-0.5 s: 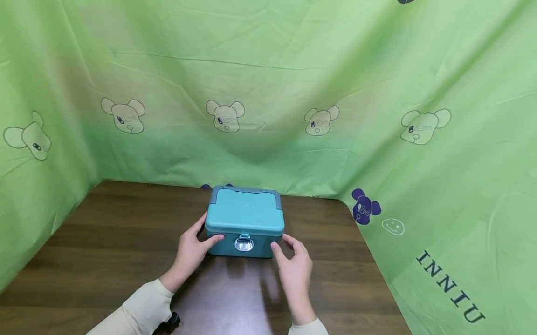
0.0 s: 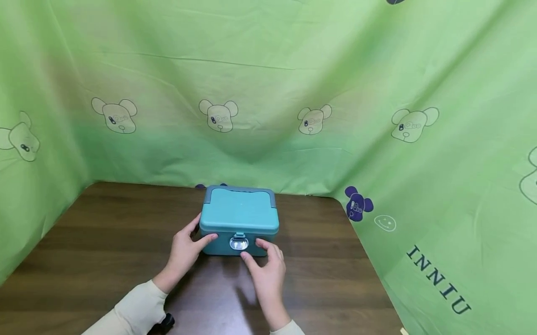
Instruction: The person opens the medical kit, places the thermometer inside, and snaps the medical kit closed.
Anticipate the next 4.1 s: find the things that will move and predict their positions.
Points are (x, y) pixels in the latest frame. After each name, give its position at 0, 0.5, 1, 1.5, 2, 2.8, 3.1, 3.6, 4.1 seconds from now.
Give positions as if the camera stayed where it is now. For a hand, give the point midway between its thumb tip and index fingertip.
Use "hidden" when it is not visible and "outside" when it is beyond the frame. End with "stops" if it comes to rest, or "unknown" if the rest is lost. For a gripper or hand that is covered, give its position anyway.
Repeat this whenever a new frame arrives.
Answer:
right hand: (264, 246) (254, 246) (254, 246) (256, 241) stops

